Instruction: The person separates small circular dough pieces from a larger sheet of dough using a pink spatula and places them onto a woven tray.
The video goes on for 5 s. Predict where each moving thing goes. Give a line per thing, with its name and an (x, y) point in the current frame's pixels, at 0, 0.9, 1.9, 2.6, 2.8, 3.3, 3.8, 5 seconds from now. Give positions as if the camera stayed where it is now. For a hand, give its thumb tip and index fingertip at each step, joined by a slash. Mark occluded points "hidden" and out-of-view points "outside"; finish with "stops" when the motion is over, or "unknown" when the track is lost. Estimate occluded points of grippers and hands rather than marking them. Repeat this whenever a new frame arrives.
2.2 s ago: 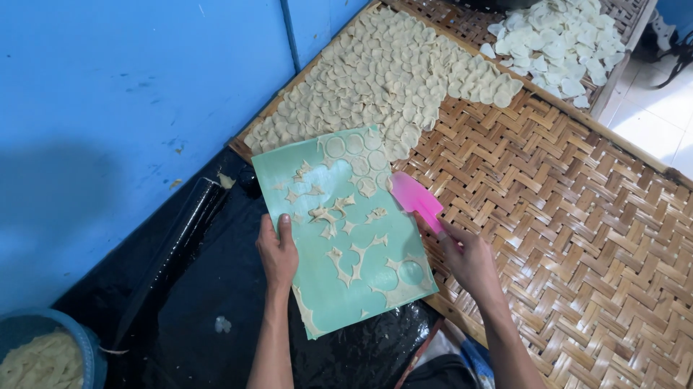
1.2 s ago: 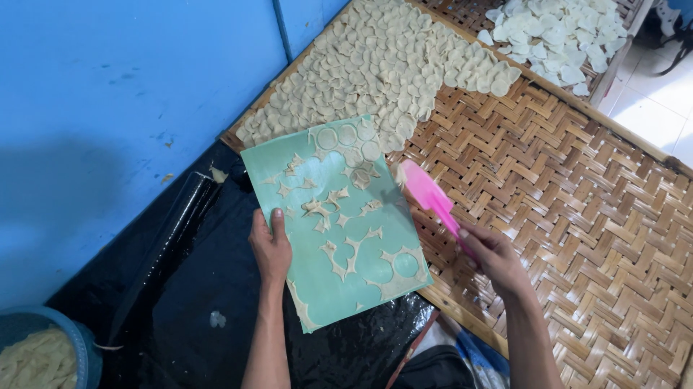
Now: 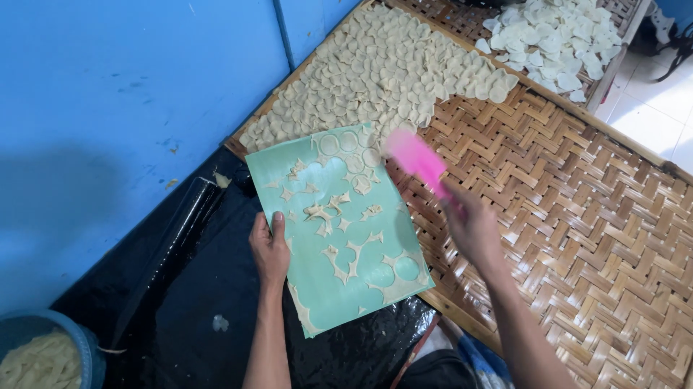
pink spatula: (418, 161) (395, 190) (465, 134) (466, 115) (407, 167) (396, 184) (395, 193) (411, 187)
round dough piece: (362, 185) (362, 185) (442, 113) hidden hidden hidden hidden hidden
right hand: (444, 202)/(443, 183) (425, 222)/(422, 203) (478, 172)/(476, 164) (478, 160)/(483, 140) (437, 201)/(437, 183) (422, 220)/(421, 203) (422, 228)/(418, 211) (434, 229)/(433, 210)

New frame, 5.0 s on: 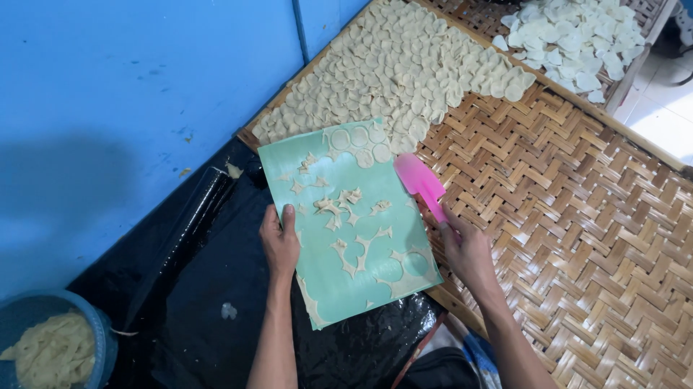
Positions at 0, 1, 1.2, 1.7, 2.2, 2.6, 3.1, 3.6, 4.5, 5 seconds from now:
pink spatula: (421, 182) (415, 168) (414, 168) (412, 169) (412, 171) (412, 174) (419, 176) (404, 175) (485, 113) (449, 140)
round dough piece: (382, 152) (382, 152) (382, 152) (382, 152) (382, 152) (381, 153) (381, 154) (376, 156) (480, 89) hidden
right hand: (443, 224)/(443, 205) (439, 211)/(437, 189) (436, 211)/(433, 188) (435, 213)/(434, 193) (433, 213)/(430, 194) (437, 220)/(436, 200) (440, 219)/(440, 201) (432, 213)/(425, 200) (490, 147)/(493, 133) (469, 190)/(468, 170)

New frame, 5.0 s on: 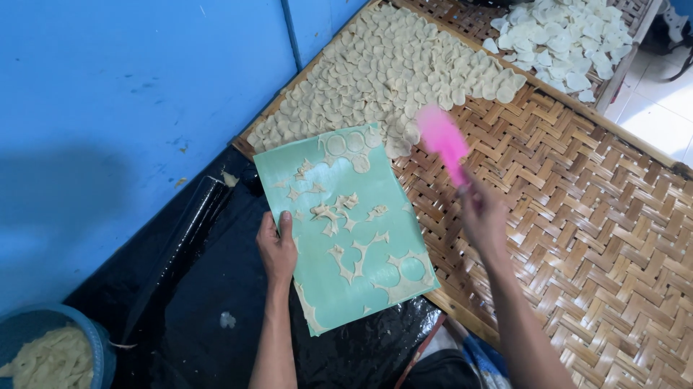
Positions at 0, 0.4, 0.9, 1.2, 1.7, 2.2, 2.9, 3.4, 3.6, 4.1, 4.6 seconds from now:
pink spatula: (444, 140) (397, 178) (390, 181) (390, 183) (398, 193) (426, 210) (401, 204) (371, 221) (397, 221) (411, 218) (459, 170)
round dough piece: (361, 164) (361, 164) (362, 162) (365, 163) (366, 175) (378, 202) (378, 202) (378, 202) (378, 202) (378, 202) (436, 146)
right hand: (465, 190)/(464, 170) (422, 219)/(423, 200) (417, 223)/(415, 203) (420, 223)/(414, 203) (434, 235)/(423, 215) (456, 247)/(450, 231) (435, 238)/(430, 224) (409, 256)/(402, 238) (430, 263)/(424, 246) (443, 256)/(442, 239) (476, 212)/(474, 201)

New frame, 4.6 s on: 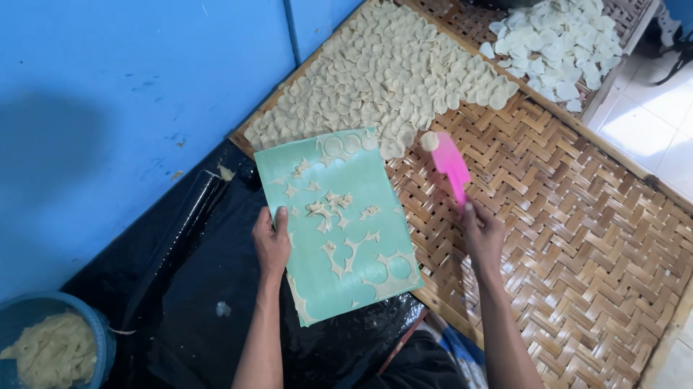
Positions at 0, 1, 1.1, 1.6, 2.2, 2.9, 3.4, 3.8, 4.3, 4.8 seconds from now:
pink spatula: (452, 165) (432, 176) (409, 190) (398, 172) (395, 160) (435, 159) (402, 198) (418, 206) (403, 201) (367, 210)
round dough piece: (369, 142) (369, 142) (369, 142) (369, 142) (369, 137) (415, 128) (372, 182) (381, 194) stops
left hand: (283, 209)/(286, 210) (275, 200)/(287, 197) (276, 199)/(287, 196) (275, 198)/(280, 207) stops
right hand: (465, 207)/(464, 196) (448, 226)/(455, 206) (430, 236)/(435, 216) (417, 209)/(417, 190) (414, 205)/(412, 189) (461, 209)/(452, 197) (437, 232)/(431, 224) (451, 242)/(446, 224) (437, 236)/(435, 221) (409, 248)/(399, 225)

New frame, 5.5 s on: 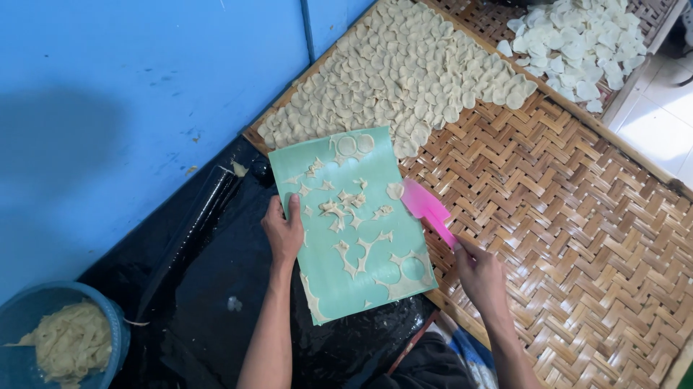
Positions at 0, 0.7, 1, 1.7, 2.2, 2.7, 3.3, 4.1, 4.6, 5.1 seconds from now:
pink spatula: (428, 209) (458, 158) (462, 153) (396, 162) (392, 163) (453, 162) (462, 160) (378, 163) (384, 164) (446, 159)
round dough piece: (395, 190) (436, 132) (437, 132) hidden hidden hidden hidden hidden hidden hidden
round dough piece: (365, 143) (365, 143) (365, 143) (365, 143) (362, 142) (432, 134) hidden hidden hidden hidden
round dough piece: (345, 146) (345, 146) (345, 146) (345, 146) (345, 146) (345, 146) (345, 146) (344, 144) (356, 144) (373, 153)
right hand: (458, 246)/(460, 239) (476, 202)/(471, 196) (476, 196)/(479, 186) (423, 200)/(424, 184) (428, 203)/(416, 196) (472, 209)/(466, 201) (473, 209)/(478, 192) (410, 201)/(409, 189) (420, 211)/(409, 200) (471, 208)/(462, 201)

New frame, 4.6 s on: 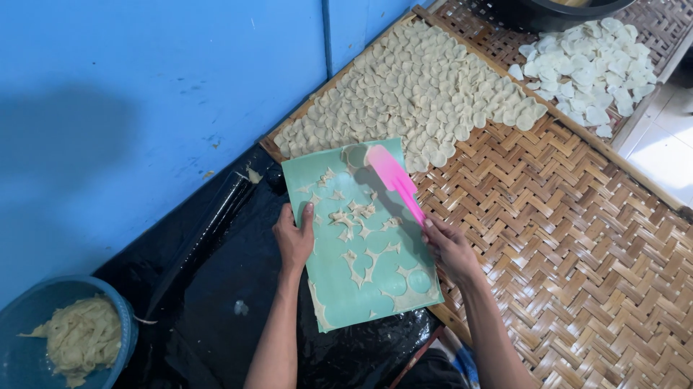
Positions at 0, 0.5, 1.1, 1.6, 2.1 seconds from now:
pink spatula: (394, 177) (455, 175) (409, 189) (450, 180) (478, 172)
round dough piece: (368, 157) (385, 166) (384, 167) (433, 152) hidden
right hand: (428, 224)/(417, 213) (479, 223)/(469, 217) (436, 226)/(437, 219) (468, 229)/(458, 222) (493, 212)/(489, 205)

